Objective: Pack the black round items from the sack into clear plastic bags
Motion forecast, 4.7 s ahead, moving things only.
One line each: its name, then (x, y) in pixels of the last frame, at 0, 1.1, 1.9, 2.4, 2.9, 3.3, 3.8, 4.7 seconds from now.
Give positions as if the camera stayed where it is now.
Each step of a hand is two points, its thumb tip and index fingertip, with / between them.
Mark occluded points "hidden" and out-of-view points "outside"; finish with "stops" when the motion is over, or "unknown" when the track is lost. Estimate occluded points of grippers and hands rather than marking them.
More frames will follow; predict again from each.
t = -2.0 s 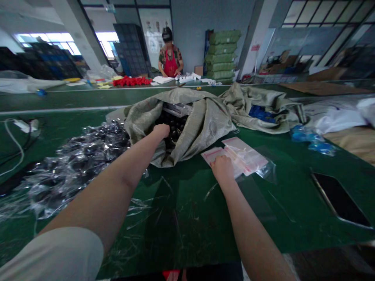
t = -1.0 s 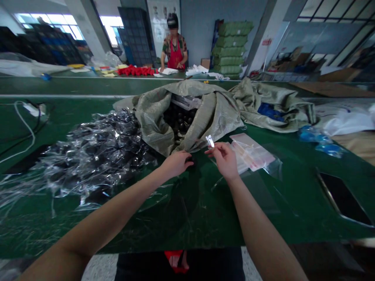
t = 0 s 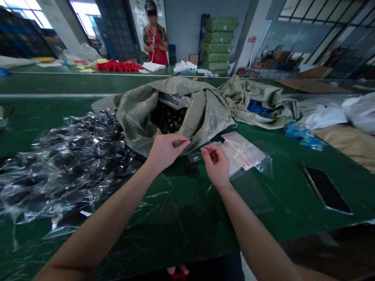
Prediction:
black round item: (191, 166) (191, 166) (191, 166) (191, 166) (191, 166) (194, 171) (214, 149) (210, 150)
clear plastic bag: (195, 152) (198, 157) (197, 161) (202, 163) (204, 160) (184, 142) (186, 146) (181, 148)
left hand: (189, 143)/(189, 143) (199, 156)/(197, 150) (193, 152)/(188, 156) (194, 153)/(190, 159) (190, 154)/(187, 158) (179, 143)/(175, 146) (190, 152)/(188, 151) (191, 154)/(189, 154)
right hand: (203, 150)/(204, 150) (203, 149)/(197, 150) (202, 156)/(204, 171) (206, 159)/(210, 175) (210, 159)/(217, 176) (191, 175)/(189, 165) (214, 157)/(213, 148) (203, 157)/(213, 147)

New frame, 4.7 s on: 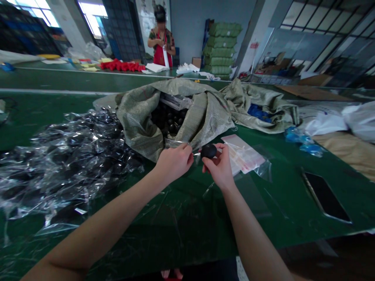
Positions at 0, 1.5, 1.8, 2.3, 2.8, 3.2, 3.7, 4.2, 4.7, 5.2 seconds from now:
black round item: (209, 151) (199, 151) (198, 150) (202, 148) (201, 148) (204, 149) (203, 148) (202, 148) (201, 148) (198, 144)
clear plastic bag: (180, 148) (178, 142) (182, 140) (186, 138) (190, 140) (194, 144) (193, 145) (194, 144) (193, 143) (190, 138)
left hand: (190, 155)/(188, 155) (192, 152)/(187, 153) (194, 153)/(188, 152) (190, 152)/(181, 154) (194, 154)/(191, 164) (198, 158)/(195, 167) (198, 156)/(197, 162) (198, 161)/(196, 164) (197, 159)/(195, 161) (189, 149)/(186, 158)
right hand: (202, 158)/(212, 148) (199, 155)/(202, 148) (200, 152)/(201, 152) (205, 151)/(206, 151) stops

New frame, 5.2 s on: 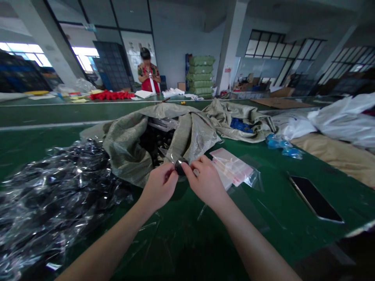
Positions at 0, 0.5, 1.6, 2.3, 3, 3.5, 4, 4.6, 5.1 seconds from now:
black round item: (182, 166) (159, 156) (157, 151) (158, 155) (160, 158) (159, 172) (163, 185) (162, 203) (166, 200)
clear plastic bag: (175, 161) (150, 145) (142, 145) (146, 148) (152, 152) (160, 168) (164, 177) (161, 199) (166, 194)
left hand: (175, 172)/(173, 181) (152, 160)/(148, 169) (150, 156)/(148, 168) (153, 159)/(151, 170) (157, 156)/(153, 170) (151, 162)/(149, 175) (158, 179)/(156, 185) (169, 207)/(157, 213) (168, 202)/(168, 202)
right hand: (184, 165)/(189, 176) (164, 165)/(167, 167) (163, 159)/(161, 145) (165, 162)/(157, 150) (172, 157)/(171, 152) (176, 160)/(173, 156) (166, 182)/(168, 169) (165, 181)/(169, 182) (168, 178)/(172, 179)

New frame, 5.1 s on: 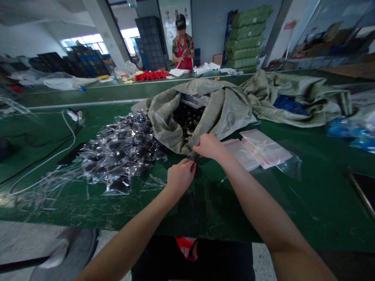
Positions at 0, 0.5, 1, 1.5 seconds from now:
left hand: (194, 164)/(193, 166) (189, 163)/(190, 163) (187, 156)/(188, 159) (190, 153)/(190, 154)
right hand: (196, 146)/(199, 148) (199, 145)/(203, 150) (206, 145)/(210, 152) (205, 157)/(205, 158)

